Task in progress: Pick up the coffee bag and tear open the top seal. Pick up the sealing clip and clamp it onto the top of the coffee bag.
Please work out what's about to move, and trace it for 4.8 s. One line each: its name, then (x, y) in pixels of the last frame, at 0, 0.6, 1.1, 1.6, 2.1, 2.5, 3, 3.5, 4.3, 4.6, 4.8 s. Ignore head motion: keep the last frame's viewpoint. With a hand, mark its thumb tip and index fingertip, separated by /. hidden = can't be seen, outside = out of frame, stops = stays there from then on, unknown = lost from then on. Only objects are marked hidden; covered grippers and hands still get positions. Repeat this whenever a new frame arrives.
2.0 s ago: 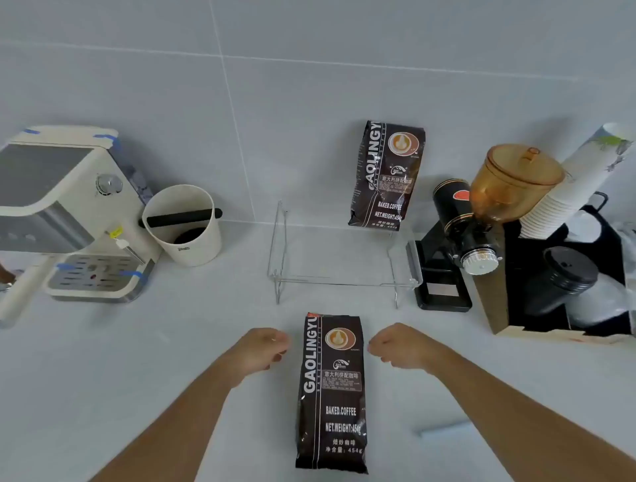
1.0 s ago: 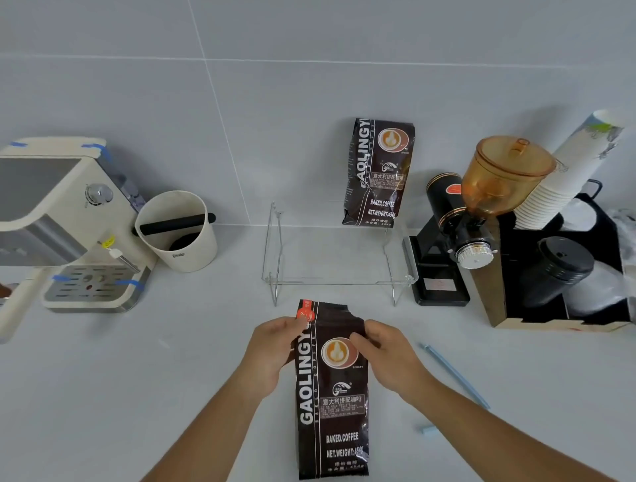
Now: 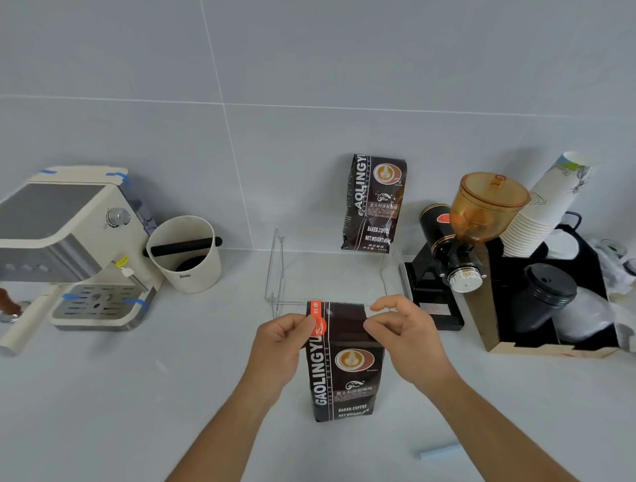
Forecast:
dark brown coffee bag: (346, 366) (345, 371) (344, 379) (345, 382) (346, 387) stops
light blue sealing clip: (442, 451) (442, 451) (442, 451) (442, 451) (442, 451) (442, 451) (442, 451) (484, 401) (413, 363) (370, 373) (367, 370)
left hand: (314, 319)/(324, 327) (319, 333)/(322, 308) (321, 340)/(321, 341) (325, 359)/(330, 336) (324, 355)/(331, 353) (318, 355)/(325, 359) (314, 361)/(323, 359) (311, 360)/(321, 352) (305, 368)/(315, 358) (308, 364)/(318, 360) (309, 360)/(319, 356)
right hand: (365, 323)/(369, 313) (357, 332)/(351, 321) (358, 332)/(355, 338) (350, 334)/(346, 338) (360, 352)/(353, 352) (381, 346)/(380, 344) (471, 403)/(468, 398) (482, 415)/(485, 429) (401, 343)/(401, 346) (379, 341)/(372, 347) (381, 343)/(370, 344)

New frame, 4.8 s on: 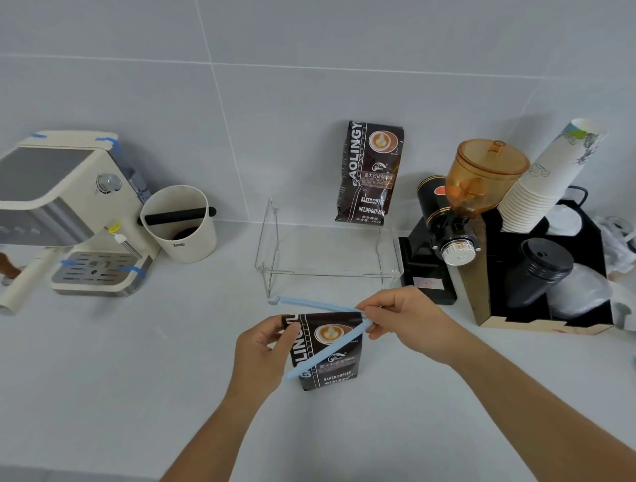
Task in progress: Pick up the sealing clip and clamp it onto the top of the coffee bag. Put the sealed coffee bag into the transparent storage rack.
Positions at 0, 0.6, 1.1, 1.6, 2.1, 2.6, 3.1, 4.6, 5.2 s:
dark brown coffee bag: (330, 352) (327, 355) (325, 357) (324, 356) (324, 356) (324, 352) (324, 351) (297, 161) (296, 163)
light blue sealing clip: (328, 324) (317, 325) (318, 325) (316, 325) (318, 323) (318, 318) (319, 316) (292, 99) (293, 121)
left hand: (293, 326)/(302, 322) (296, 336)/(300, 322) (294, 340)/(295, 322) (287, 333)/(266, 322) (286, 330)/(263, 331) (287, 327)/(267, 337) (291, 356)/(295, 345) (269, 166)/(279, 156) (274, 169)/(281, 156)
right hand: (365, 310)/(354, 312) (359, 337)/(350, 321) (359, 336)/(352, 323) (360, 328)/(352, 320) (355, 325)/(354, 318) (355, 326)/(349, 315) (356, 342)/(349, 323) (329, 162)/(320, 150) (319, 168)/(310, 157)

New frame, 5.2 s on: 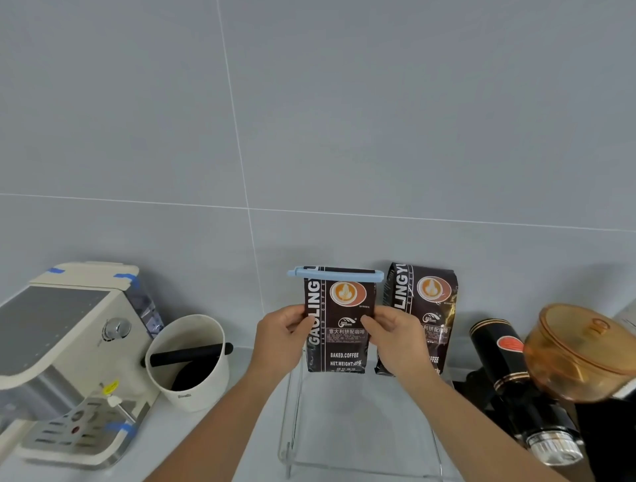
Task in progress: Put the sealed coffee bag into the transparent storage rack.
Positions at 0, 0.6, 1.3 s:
light blue sealing clip: (337, 274) (339, 260) (339, 260)
left hand: (311, 320)/(321, 308) (317, 312)/(321, 297) (311, 297)/(310, 286)
right hand: (364, 321)/(355, 312) (361, 312)/(355, 302) (372, 298)/(370, 286)

